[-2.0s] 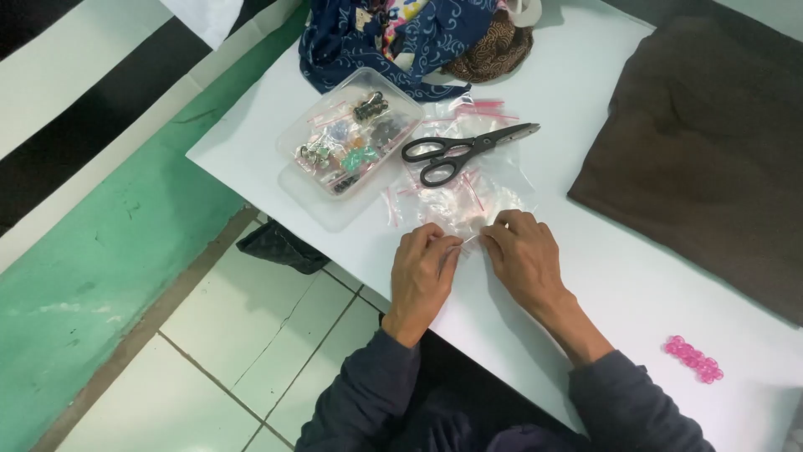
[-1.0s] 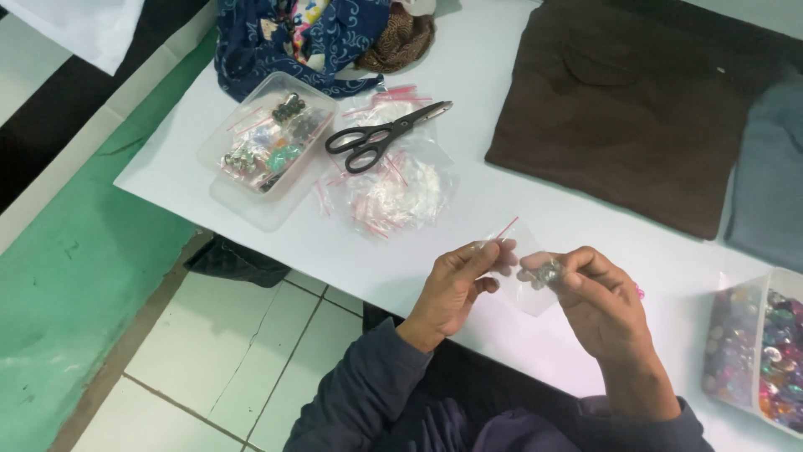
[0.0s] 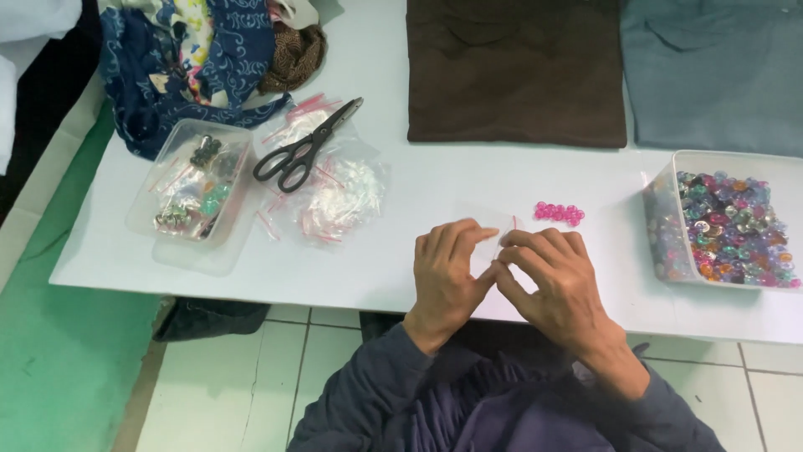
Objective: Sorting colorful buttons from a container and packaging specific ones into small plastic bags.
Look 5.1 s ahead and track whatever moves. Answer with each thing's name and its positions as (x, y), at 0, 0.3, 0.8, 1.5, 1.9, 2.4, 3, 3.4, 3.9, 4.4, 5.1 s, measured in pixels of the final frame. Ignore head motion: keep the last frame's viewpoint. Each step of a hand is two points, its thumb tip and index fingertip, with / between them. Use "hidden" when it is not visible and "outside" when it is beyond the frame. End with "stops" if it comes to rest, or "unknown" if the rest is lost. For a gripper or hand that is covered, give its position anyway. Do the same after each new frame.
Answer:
small clear zip bag with red seal: (492, 234) (489, 240) (485, 220) (534, 211) (541, 197) (544, 218) (537, 199) (538, 227) (539, 193) (533, 226) (531, 223)
left hand: (508, 252)/(493, 236) (509, 274)/(504, 211) (512, 246)/(500, 194) (558, 220)/(539, 189) (562, 216)/(552, 170) (562, 238)/(556, 201) (560, 215)/(547, 178) (548, 241)/(542, 207) (562, 210)/(551, 171) (545, 245)/(537, 210) (544, 241)/(534, 208)
right hand: (498, 260)/(502, 262) (490, 269)/(496, 270) (485, 236)/(487, 229) (539, 220)/(541, 220) (610, 217)/(598, 199) (577, 231)/(575, 218) (584, 228)/(586, 212) (567, 237)/(575, 228) (583, 215)/(582, 203) (573, 222)/(570, 210) (572, 230)/(572, 220)

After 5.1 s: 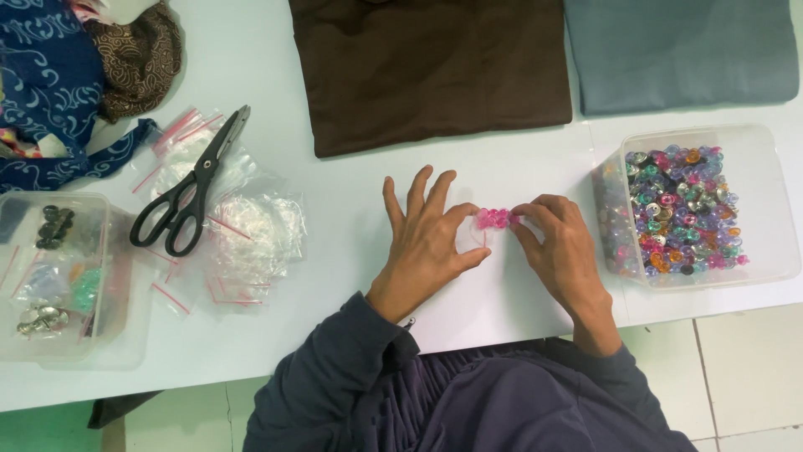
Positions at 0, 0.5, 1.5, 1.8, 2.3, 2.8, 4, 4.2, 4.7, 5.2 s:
small clear zip bag with red seal: (472, 234) (467, 216) (463, 216) (471, 237) (462, 220) (467, 235) (454, 231) (449, 217) (466, 236) (448, 219)
bunch of pink buttons: (496, 218) (496, 218) (496, 218) (496, 218) (496, 218) (496, 218) (496, 218) (438, 222) stops
left hand: (487, 253)/(473, 216) (494, 237)/(480, 191) (491, 231)/(475, 193) (491, 256)/(475, 221) (486, 237)/(471, 197) (488, 254)/(472, 221) (476, 250)/(460, 215) (477, 233)/(457, 194) (485, 253)/(467, 225) (475, 234)/(458, 198)
right hand: (519, 223)/(518, 212) (516, 214)/(511, 198) (512, 226)/(510, 211) (514, 225)/(513, 213) (508, 220)/(511, 210) (507, 220)/(512, 214) (491, 221)/(489, 206) (486, 211)/(495, 206) (493, 205)/(504, 205) (485, 228)/(488, 213)

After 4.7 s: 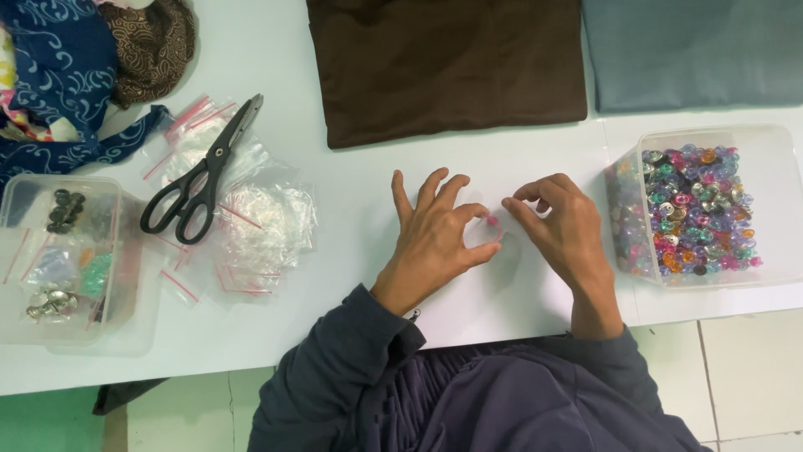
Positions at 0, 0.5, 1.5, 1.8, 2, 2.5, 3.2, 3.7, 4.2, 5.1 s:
small clear zip bag with red seal: (481, 231) (466, 212) (476, 193) (487, 188) (497, 183) (498, 188) (506, 189) (501, 198) (499, 204) (507, 200)
bunch of pink buttons: (451, 219) (450, 221) (468, 210) (482, 210) (491, 210) (482, 213) (481, 212) (490, 220) (496, 231) (491, 226)
left hand: (500, 249)/(482, 220) (493, 228)/(477, 191) (501, 204)/(474, 177) (519, 202)/(479, 174) (492, 213)/(470, 177) (481, 213)/(476, 207) (488, 219)/(488, 204) (494, 213)/(488, 211) (498, 217)/(489, 217) (489, 202)/(490, 207)
right hand: (508, 201)/(519, 201) (499, 224)/(502, 209) (495, 230)/(503, 206) (494, 196)/(492, 200) (498, 190)/(490, 194) (480, 214)/(482, 208) (492, 229)/(490, 204) (495, 226)/(495, 207) (501, 219)/(498, 202) (495, 221)/(490, 193)

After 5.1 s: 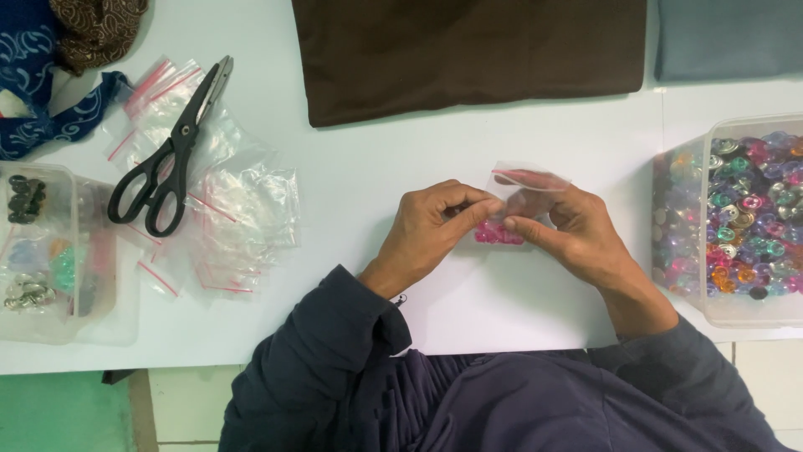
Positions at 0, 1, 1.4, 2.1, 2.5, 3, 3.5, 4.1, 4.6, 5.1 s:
small clear zip bag with red seal: (519, 203) (508, 194) (505, 187) (505, 186) (501, 181) (505, 192) (504, 201) (513, 217) (509, 190) (520, 185)
bunch of pink buttons: (498, 234) (505, 219) (502, 218) (501, 220) (481, 214) (487, 219) (488, 230) (500, 238) (505, 224) (505, 219)
left hand: (496, 207)/(499, 210) (504, 218)/(485, 220) (503, 218)/(485, 220) (507, 218)/(486, 223) (503, 217)/(490, 214) (511, 224)/(494, 220) (509, 230)/(494, 225) (510, 241)/(489, 243) (513, 220)/(504, 227) (479, 190)/(481, 188)
right hand: (504, 227)/(500, 193) (511, 221)/(511, 209) (509, 217)/(509, 207) (506, 212)/(505, 208) (503, 214)/(507, 202) (508, 217)/(511, 206) (509, 216)/(511, 206) (512, 215)/(514, 203) (511, 211)/(511, 205) (521, 201)/(521, 199)

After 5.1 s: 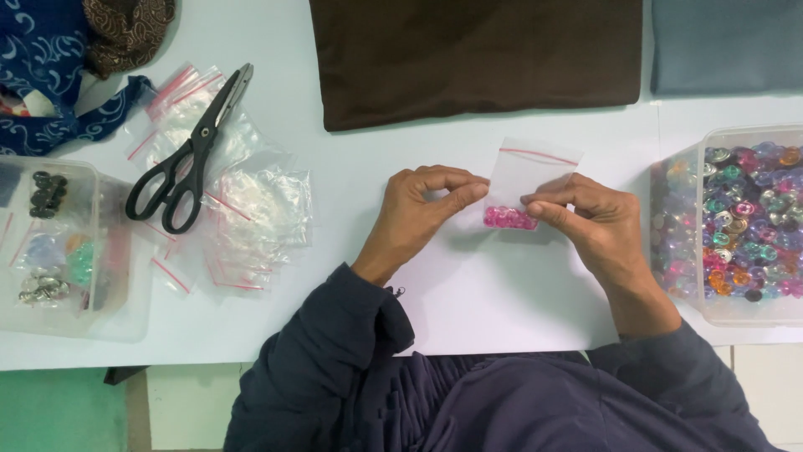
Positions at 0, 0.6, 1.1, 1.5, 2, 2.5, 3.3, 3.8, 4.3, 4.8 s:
small clear zip bag with red seal: (524, 186) (504, 203) (512, 215) (500, 222) stops
bunch of pink buttons: (509, 218) (494, 232) (490, 240) (489, 247) (492, 250) (493, 250) (497, 249) (494, 242) stops
left hand: (486, 189)/(487, 189) (499, 203)/(498, 200) (497, 204)/(499, 192) (511, 225)/(506, 211) (508, 232)/(495, 228) (502, 245)/(494, 232) (496, 238)/(488, 234) (491, 215)/(489, 209) (490, 210)/(490, 204) (492, 209)/(492, 207)
right hand: (525, 203)/(525, 201) (508, 224)/(508, 220) (487, 239)/(485, 235) (484, 242)/(484, 241) (485, 242)/(488, 247) (487, 245)/(491, 248) (519, 217)/(519, 211) (522, 214)/(521, 202) (530, 203)/(528, 197) (531, 205)/(528, 203)

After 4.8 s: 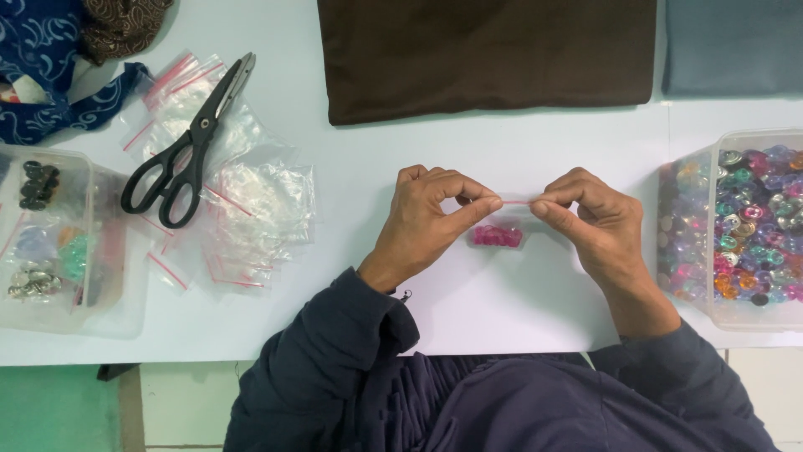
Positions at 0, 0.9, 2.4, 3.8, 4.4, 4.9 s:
small clear zip bag with red seal: (506, 218) (514, 215) (509, 201) (157, 305) (29, 253) (35, 259)
bunch of pink buttons: (497, 236) (499, 236) (495, 229) (193, 322) (66, 252) (37, 244)
left hand: (499, 206)/(498, 204) (506, 205)/(505, 205) (505, 221)/(495, 217) (88, 327)/(110, 320) outside (53, 292)/(68, 292)
right hand: (536, 202)/(534, 201) (503, 225)/(503, 212) (503, 213)/(511, 224) (188, 286)/(188, 277) (47, 216)/(26, 195) (3, 236)/outside

